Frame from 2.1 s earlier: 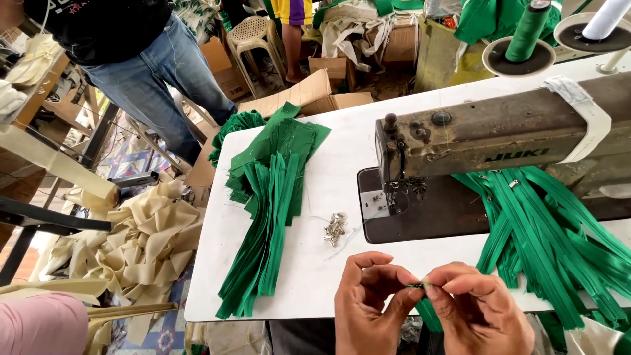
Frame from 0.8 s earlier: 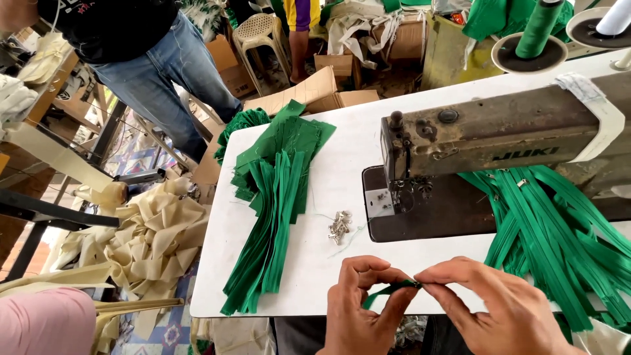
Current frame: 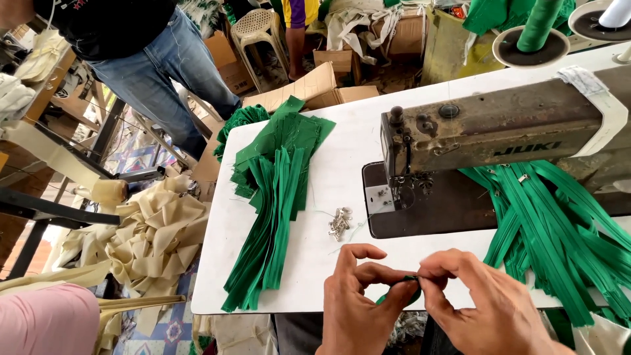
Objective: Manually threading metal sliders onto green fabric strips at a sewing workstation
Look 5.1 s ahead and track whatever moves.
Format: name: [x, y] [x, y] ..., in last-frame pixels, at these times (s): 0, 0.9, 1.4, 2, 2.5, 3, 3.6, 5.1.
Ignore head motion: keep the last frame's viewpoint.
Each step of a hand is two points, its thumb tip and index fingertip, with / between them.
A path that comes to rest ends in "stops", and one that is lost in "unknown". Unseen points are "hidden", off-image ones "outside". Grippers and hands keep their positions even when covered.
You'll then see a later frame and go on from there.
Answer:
green zipper strip: [409, 288] [405, 288] [408, 282] [397, 293] [399, 287] [393, 289] [409, 295] [419, 294]
small metal zipper slider: [415, 277] [423, 277] [417, 281] hidden hidden hidden [421, 284] [431, 295]
left hand: [411, 282]/[393, 266] [424, 280]/[421, 275] [420, 283]/[418, 283] [417, 294]/[412, 288] [411, 295]/[409, 286] [416, 296]/[411, 290] [417, 294]/[412, 293] [430, 300]/[423, 300]
right hand: [428, 281]/[427, 262] [435, 283]/[443, 296] [433, 284]/[434, 273] [424, 287]/[423, 290] [418, 277]/[419, 285] [417, 285]/[416, 296] [433, 277]/[417, 268] [444, 297]/[435, 282]

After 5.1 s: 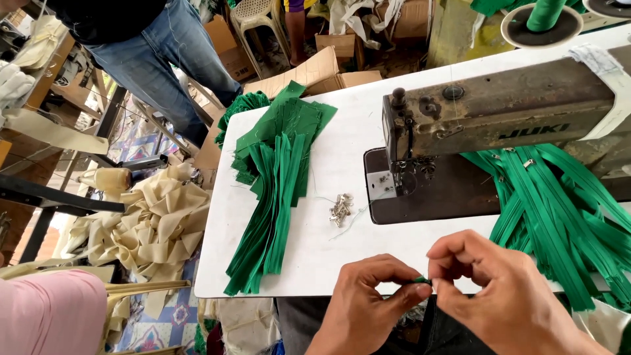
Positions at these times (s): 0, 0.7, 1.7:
right hand: [444, 285]/[435, 270] [433, 282]/[420, 267] [438, 293]/[421, 266]

